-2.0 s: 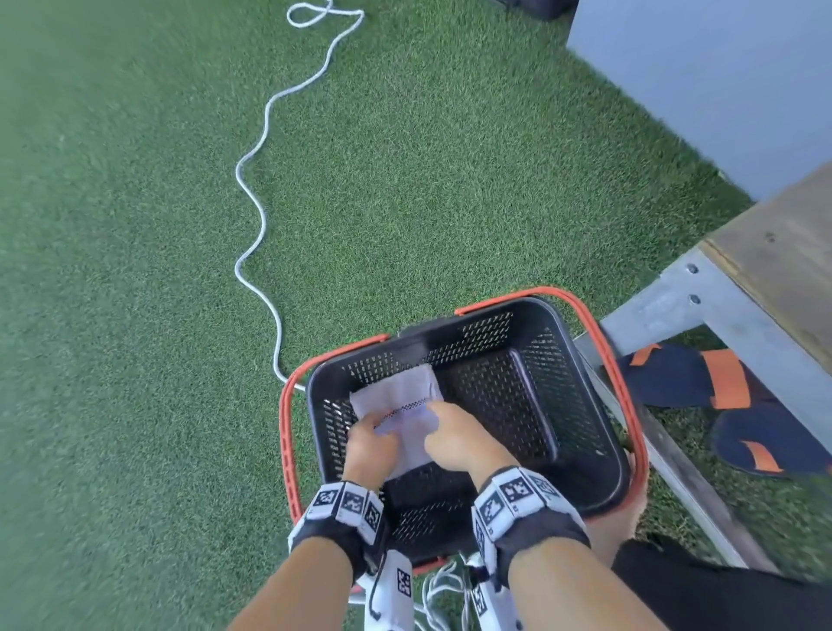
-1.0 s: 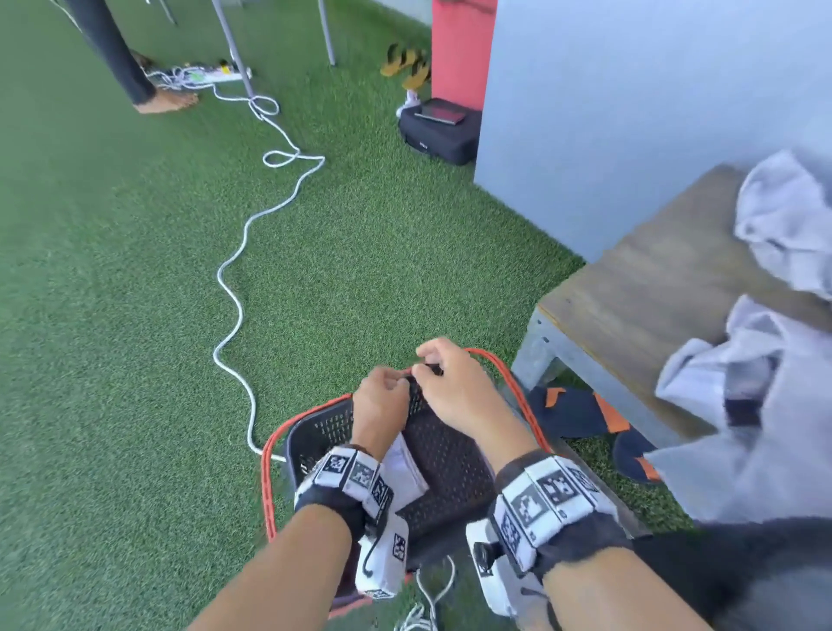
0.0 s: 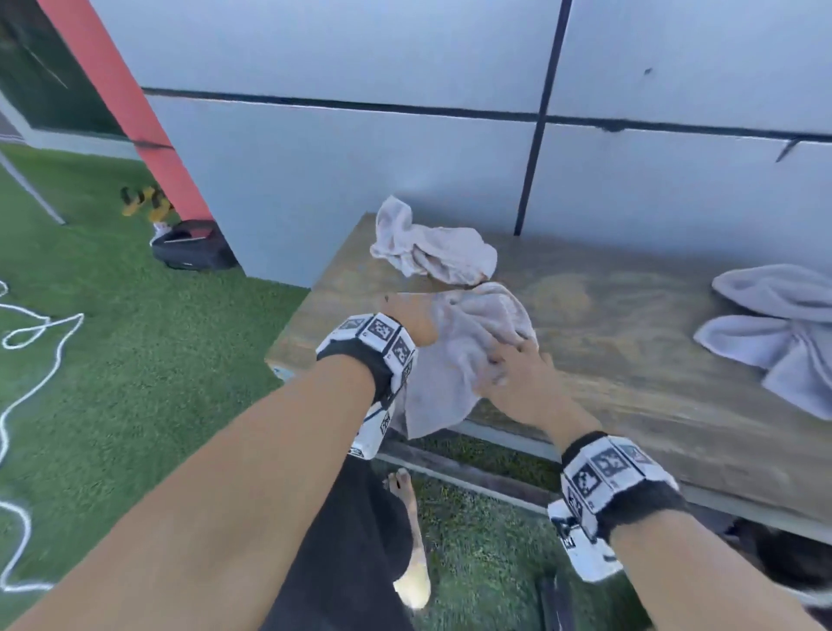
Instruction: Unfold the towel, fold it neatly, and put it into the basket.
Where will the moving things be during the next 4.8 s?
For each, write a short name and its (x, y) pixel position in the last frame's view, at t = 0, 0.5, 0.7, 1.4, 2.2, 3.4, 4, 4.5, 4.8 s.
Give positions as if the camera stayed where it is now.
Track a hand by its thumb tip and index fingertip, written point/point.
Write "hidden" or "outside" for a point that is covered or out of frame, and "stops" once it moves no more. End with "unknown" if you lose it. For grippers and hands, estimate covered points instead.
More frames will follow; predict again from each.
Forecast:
light grey towel with checkered stripe: (462, 349) (506, 332) (574, 301) (579, 331) (644, 376) (595, 371) (584, 360) (616, 163) (611, 153)
left hand: (435, 329)/(418, 329) (404, 269)/(395, 261) (420, 233)/(418, 218) (546, 250)/(545, 262) (674, 300)/(664, 309) (510, 358)/(510, 361) (577, 348)/(562, 356) (551, 109)/(554, 122) (546, 93)/(555, 94)
right hand: (478, 384)/(487, 362) (597, 301)/(595, 310) (685, 282)/(688, 280) (667, 292)/(661, 302) (713, 294)/(720, 309) (714, 404)/(738, 406) (621, 345)/(648, 356) (749, 106)/(731, 113) (733, 94)/(724, 102)

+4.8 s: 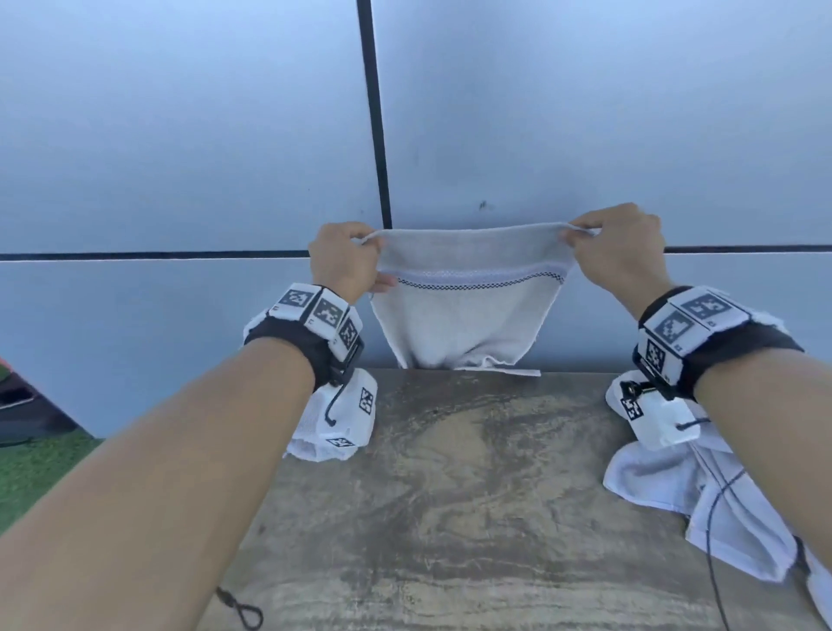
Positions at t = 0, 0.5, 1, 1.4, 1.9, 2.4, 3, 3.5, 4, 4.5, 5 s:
light grey towel with checkered stripe: (465, 294) (473, 303) (498, 369) (515, 456) (549, 608) outside (499, 551) (492, 519) (494, 523) (497, 584) outside
left hand: (377, 243)/(385, 245) (376, 254)/(387, 260) (374, 348)/(379, 359) (339, 434)/(334, 469) (310, 525)/(283, 595) (339, 627)/outside (369, 419)/(360, 446) (408, 403)/(400, 411) (404, 431)/(395, 436) (383, 513)/(377, 516) outside
right hand: (566, 229)/(561, 236) (590, 245)/(589, 260) (654, 360)/(652, 381) (697, 463)/(705, 486) (829, 601)/(816, 604) outside (607, 428)/(623, 449) (574, 412)/(569, 417) (574, 426)/(564, 430) (576, 523)/(569, 517) outside

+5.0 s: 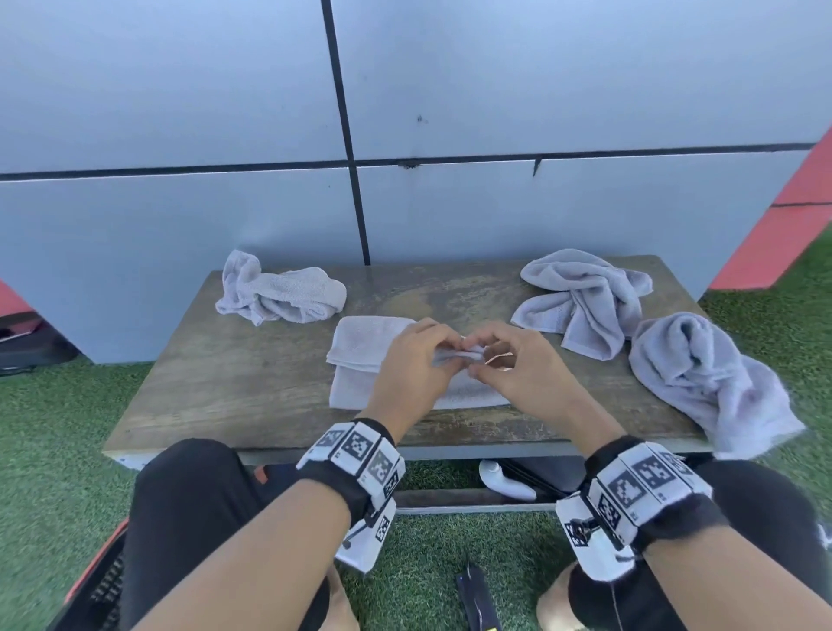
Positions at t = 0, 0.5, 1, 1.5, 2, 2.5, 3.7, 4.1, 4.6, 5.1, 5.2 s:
light grey towel with checkered stripe: (413, 363) (428, 366) (426, 364) (427, 364) (445, 372) (440, 352) (409, 213) (419, 391) (420, 396) (421, 381) (421, 380)
left hand: (470, 361)/(465, 351) (462, 350)/(460, 346) (458, 350)/(457, 350) (457, 349)/(458, 351) (436, 348)/(413, 363) (335, 328)/(314, 345) (285, 198)/(287, 195) (314, 393)/(315, 388) (317, 374)/(321, 371) (330, 345)/(334, 354) (331, 347)/(335, 356)
right hand: (470, 366)/(466, 351) (479, 339)/(472, 344) (472, 341)/(466, 345) (458, 358)/(454, 346) (484, 317)/(476, 309) (530, 256)/(526, 247) (552, 161)/(543, 157) (548, 378)/(548, 383) (516, 356)/(524, 366) (504, 340)/(499, 345) (499, 337)/(497, 342)

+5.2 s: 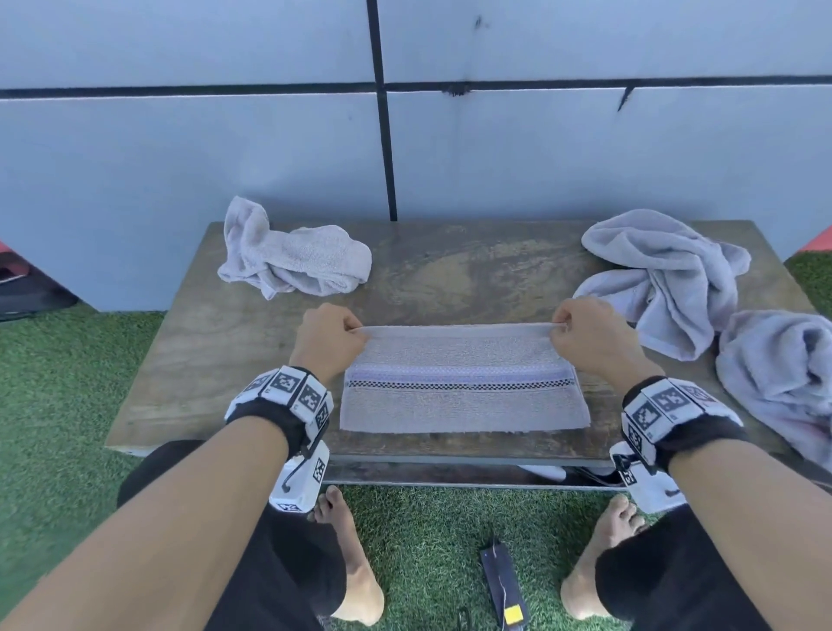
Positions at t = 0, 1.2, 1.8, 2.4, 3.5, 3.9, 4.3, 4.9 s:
light grey towel with checkered stripe: (464, 377) (466, 283) (464, 359) stops
left hand: (358, 333)/(361, 343) (341, 265)/(344, 264) (366, 378)/(349, 397) (333, 389)/(338, 400) (453, 344)/(448, 309) (448, 343)/(437, 307) (422, 341)/(412, 305) (411, 346)/(390, 313)
right hand: (560, 329)/(556, 333) (610, 263)/(592, 264) (570, 378)/(585, 397) (576, 396)/(601, 412) (467, 345)/(465, 308) (472, 347)/(481, 306) (498, 345)/(512, 307) (518, 349)/(542, 320)

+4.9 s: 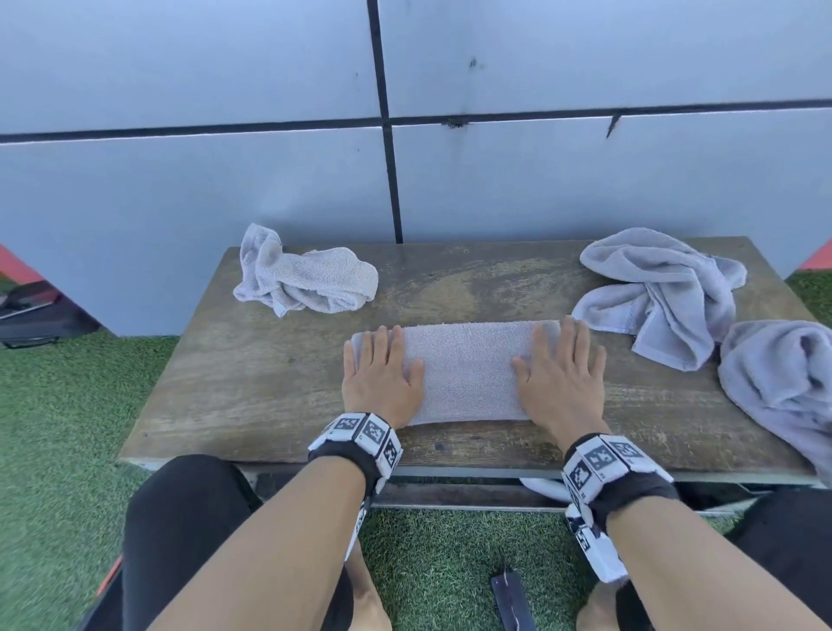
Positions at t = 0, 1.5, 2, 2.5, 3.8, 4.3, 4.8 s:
light grey towel with checkered stripe: (468, 372) (479, 378) (465, 403) (458, 391) (454, 384) stops
left hand: (415, 359)/(395, 328) (455, 400)/(433, 432) (429, 382)/(404, 422) (416, 358)/(413, 398) (447, 385)/(435, 360) (446, 398)/(435, 358) (448, 403)/(417, 361)
right hand: (520, 360)/(543, 332) (546, 482)/(519, 409) (504, 410)/(519, 427) (499, 370)/(512, 389) (473, 384)/(472, 376) (449, 385)/(453, 348) (495, 384)/(509, 353)

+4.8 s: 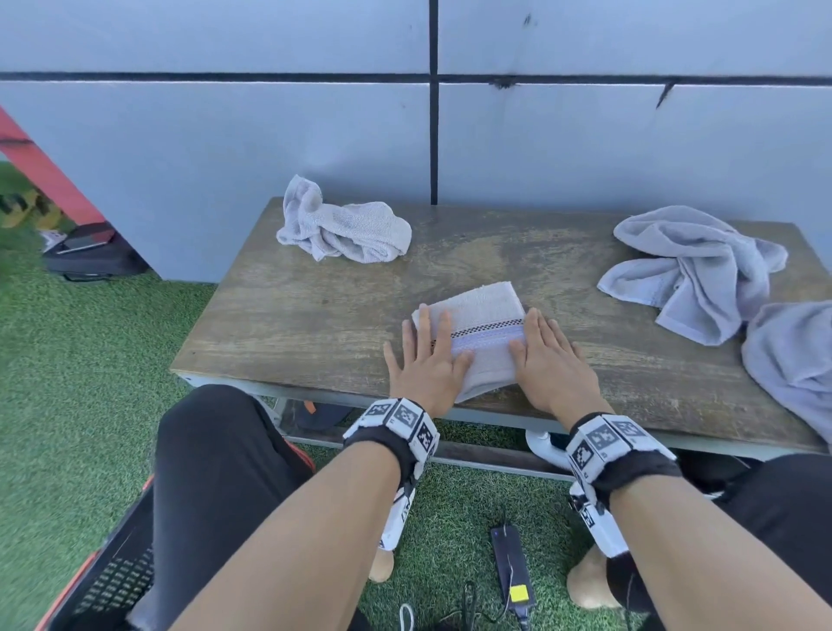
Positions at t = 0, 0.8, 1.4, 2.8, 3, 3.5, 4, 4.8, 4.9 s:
light grey towel with checkered stripe: (476, 338) (478, 346) (62, 370) (223, 514) (245, 518) (245, 518) hidden hidden hidden
light grey towel: (342, 226) (342, 226) (342, 226) (342, 226) (342, 226) (342, 226) (342, 226) (373, 249) (384, 261)
left hand: (470, 350)/(443, 310) (453, 346)/(462, 332) outside/(13, 371) (206, 535)/(208, 528) (170, 512)/(177, 509) (119, 318)/(128, 320) (326, 250)/(327, 260) (333, 232)/(334, 227) (332, 229)/(338, 210)
right hand: (516, 338)/(533, 313) (509, 357)/(518, 349) (97, 336)/(100, 271) (216, 503)/(223, 486) (164, 483)/(169, 485) (92, 263)/(118, 276) (387, 250)/(390, 260) (388, 234)/(395, 213) (403, 215)/(412, 189)

